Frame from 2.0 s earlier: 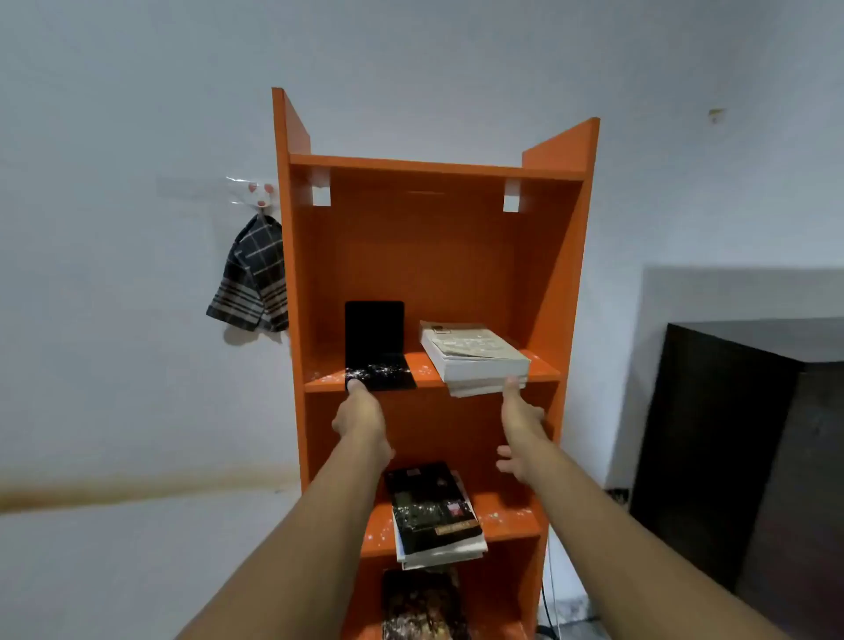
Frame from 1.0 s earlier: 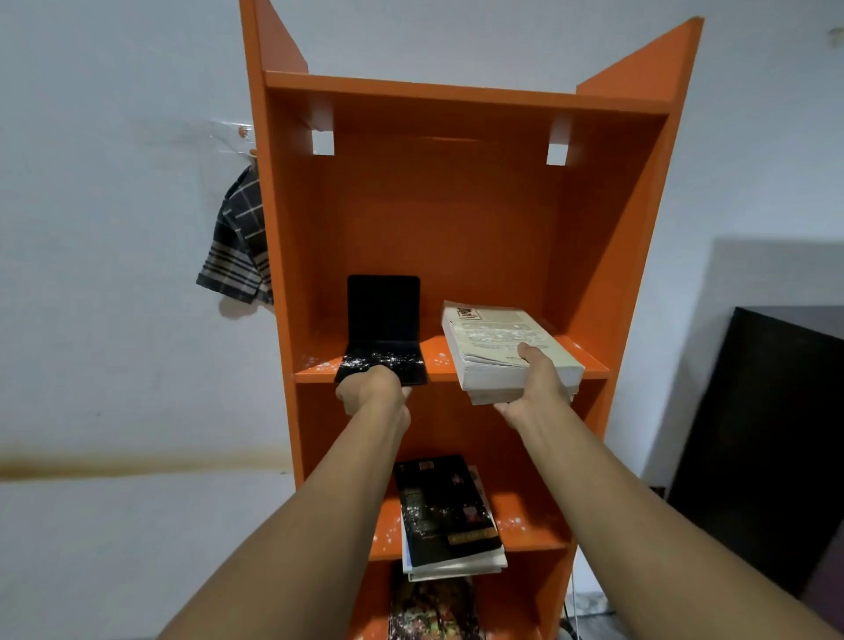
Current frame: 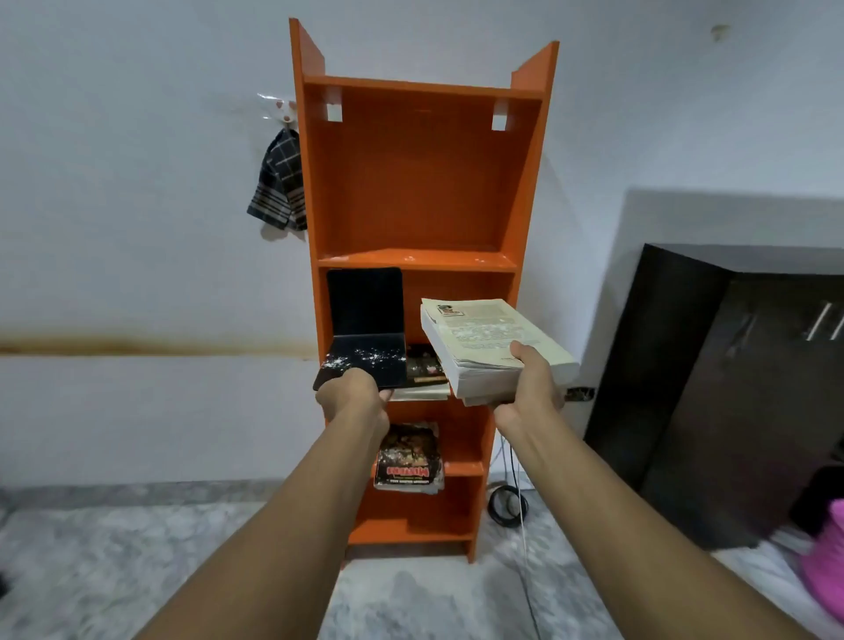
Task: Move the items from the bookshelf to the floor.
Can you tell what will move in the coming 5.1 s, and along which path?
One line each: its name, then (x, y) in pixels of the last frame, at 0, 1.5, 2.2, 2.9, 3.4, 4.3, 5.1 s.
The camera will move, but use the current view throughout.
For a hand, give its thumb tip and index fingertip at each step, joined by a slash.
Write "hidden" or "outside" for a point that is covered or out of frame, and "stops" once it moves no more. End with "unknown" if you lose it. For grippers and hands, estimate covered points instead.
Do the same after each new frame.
black metal bookend: (365, 330) outside outside stops
thick cream paperback books: (492, 343) outside outside stops
dark-covered book stack: (423, 371) (423, 371) (423, 371) (423, 371) (423, 371) (422, 382) (392, 431)
worn Misteri magazines: (407, 458) (407, 458) (407, 458) (407, 458) (407, 458) (459, 426) (463, 469)
left hand: (362, 380)/(347, 374) outside outside (365, 604)/(376, 623) (366, 490)/(377, 501) (417, 393)/(415, 407) (375, 457)/(375, 472)
right hand: (498, 347)/(524, 360) outside outside (429, 596)/(428, 607) (409, 486)/(406, 502) (435, 452)/(438, 448) (439, 515)/(449, 501)

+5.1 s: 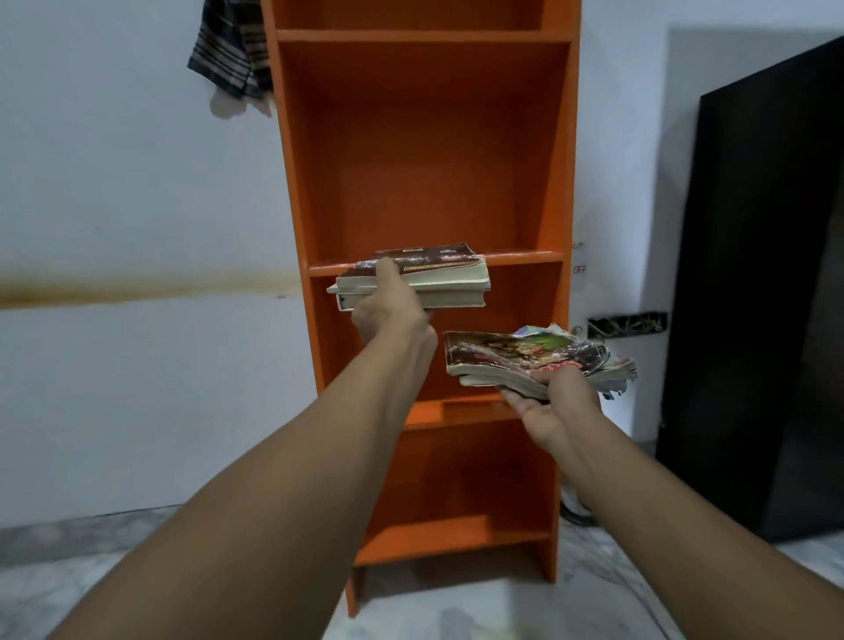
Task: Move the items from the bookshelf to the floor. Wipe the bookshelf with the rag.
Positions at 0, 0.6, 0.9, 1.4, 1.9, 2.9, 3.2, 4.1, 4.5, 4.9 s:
dark-covered book stack: (415, 276) (463, 611) outside outside hidden hidden hidden hidden hidden hidden
worn Misteri magazines: (534, 360) (623, 477) (604, 590) outside outside hidden hidden hidden hidden hidden
dark plaid rag: (231, 47) (231, 47) (231, 47) (231, 47) (231, 47) (231, 47) (231, 47) (231, 47) (231, 47) (248, 23)
left hand: (393, 267)/(395, 292) (447, 602)/(445, 616) outside outside outside (323, 503)/(330, 494) (130, 148)/(151, 150) outside outside outside
right hand: (523, 385)/(533, 370) (646, 546)/(631, 519) outside outside outside (480, 482)/(481, 494) (306, 130)/(308, 140) outside outside outside

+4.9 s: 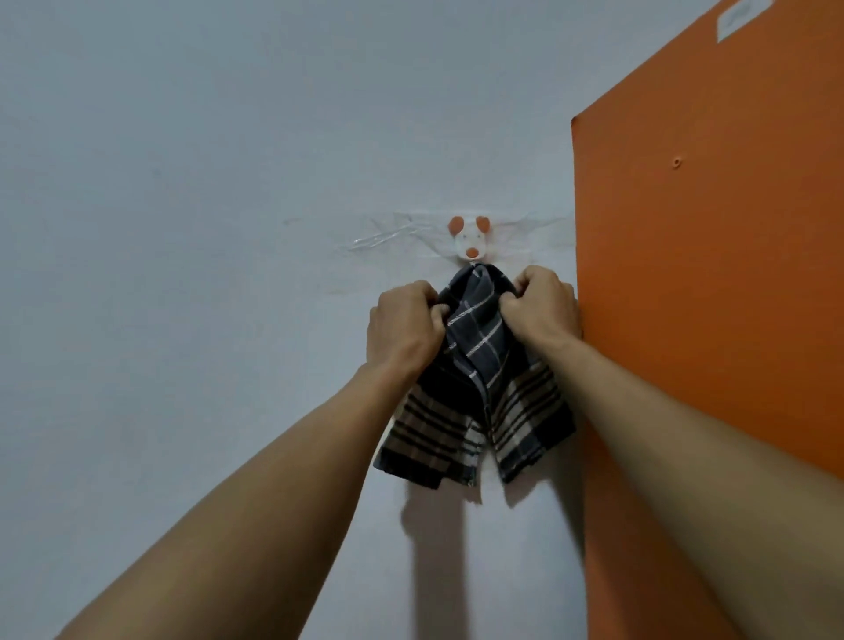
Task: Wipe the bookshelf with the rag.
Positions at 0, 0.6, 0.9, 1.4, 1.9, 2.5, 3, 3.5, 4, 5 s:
dark plaid rag: (477, 369) (466, 386) (485, 480) hidden hidden outside outside outside outside outside
left hand: (440, 300)/(439, 303) (437, 283)/(427, 281) (455, 358)/(472, 376) unknown
right hand: (508, 299)/(506, 297) (566, 286)/(542, 276) (636, 313)/(628, 336) unknown

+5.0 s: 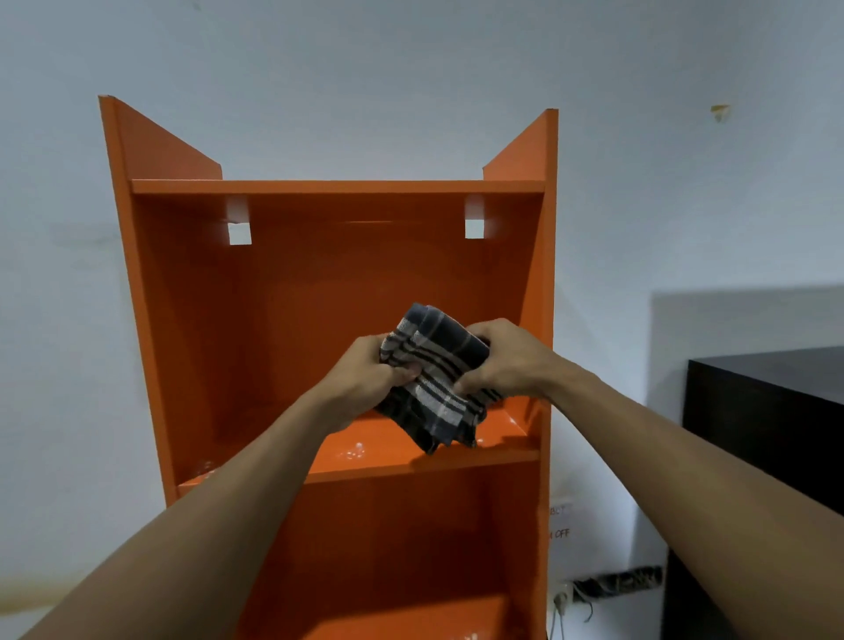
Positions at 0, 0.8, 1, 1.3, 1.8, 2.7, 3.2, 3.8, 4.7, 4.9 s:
dark plaid rag: (437, 377) (448, 416) (438, 414) (449, 408) (471, 447) (499, 443) (445, 444) (361, 455) (282, 483) (334, 417)
left hand: (415, 368)/(426, 363) (420, 431)/(419, 425) (413, 432)/(410, 423) (413, 433)/(405, 418) (409, 435)/(410, 424) (404, 439)/(404, 433) (404, 442)/(406, 422) (312, 430)/(316, 430) (261, 429)/(290, 415) (244, 429)/(259, 416)
right hand: (452, 389)/(451, 366) (465, 418)/(448, 404) (433, 421)/(435, 413) (454, 413)/(459, 410) (484, 450)/(471, 450) (498, 437)/(501, 416) (461, 455)/(440, 438) (388, 468)/(365, 447) (296, 492)/(272, 480) (351, 420)/(322, 400)

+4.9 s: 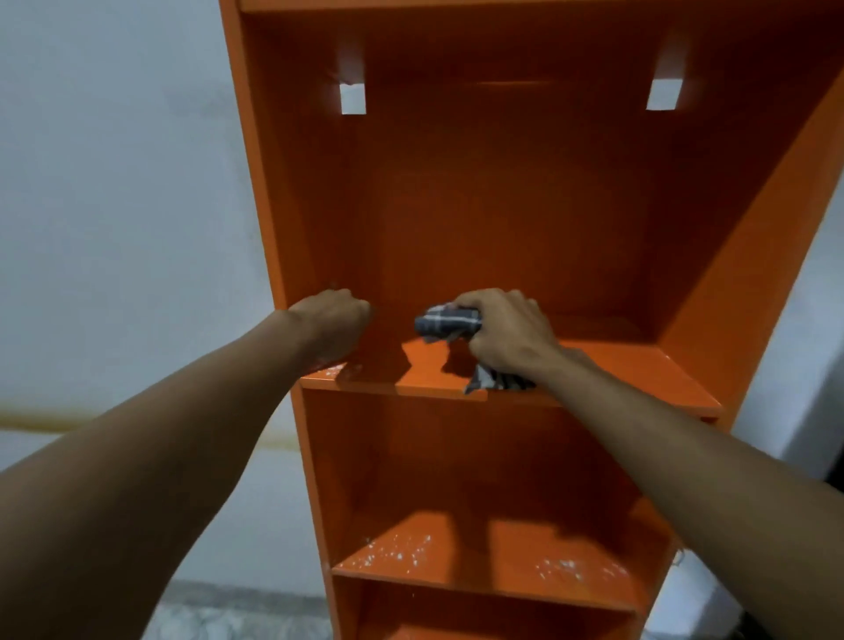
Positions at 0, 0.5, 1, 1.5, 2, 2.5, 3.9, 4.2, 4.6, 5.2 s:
dark plaid rag: (455, 330) (371, 362) (341, 333) (299, 411) (305, 403) (310, 408) (507, 395) (648, 408) (674, 406) (693, 500)
left hand: (357, 330)/(370, 318) (290, 362)/(323, 316) (287, 353)/(309, 312) (287, 354)/(298, 319) (288, 358)/(299, 319) (283, 351)/(294, 316) (411, 398)/(427, 360) (530, 403)/(546, 372) (561, 399)/(569, 380) (573, 403)/(575, 394)
right hand: (475, 337)/(442, 309) (393, 370)/(358, 340) (350, 338)/(352, 336) (342, 407)/(316, 410) (339, 404)/(313, 408) (332, 431)/(301, 413) (521, 425)/(502, 366) (668, 435)/(651, 382) (682, 431)/(689, 381) (694, 457)/(699, 461)

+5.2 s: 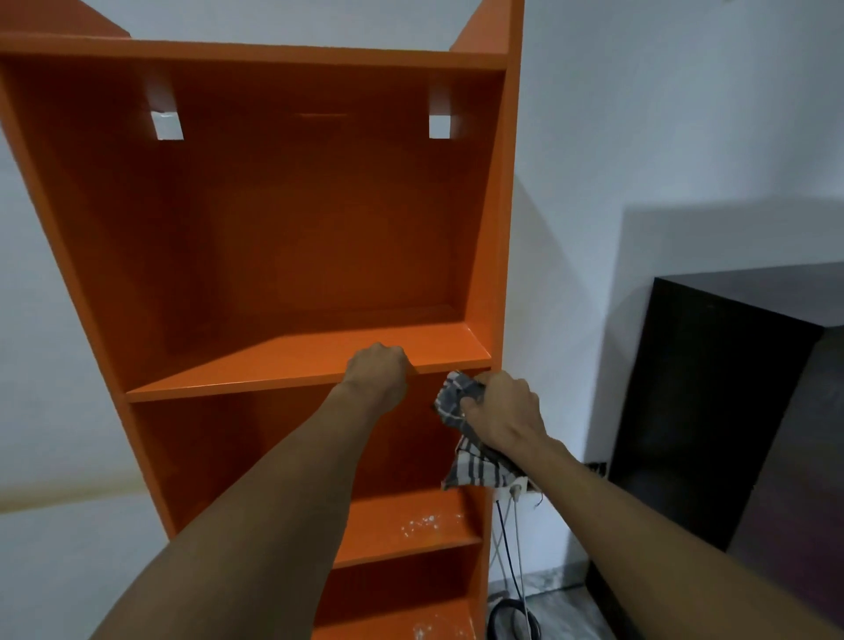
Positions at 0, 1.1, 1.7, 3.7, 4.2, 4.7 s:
dark plaid rag: (468, 429) (386, 385) (385, 528) (404, 534) (421, 504) (417, 486)
left hand: (386, 374)/(393, 368) (355, 331)/(380, 364) (371, 484)/(384, 484) unknown
right hand: (466, 397)/(471, 399) (407, 348)/(417, 358) (396, 540)/(412, 505) (432, 546)/(414, 527) (441, 524)/(430, 490) (424, 503)/(424, 476)

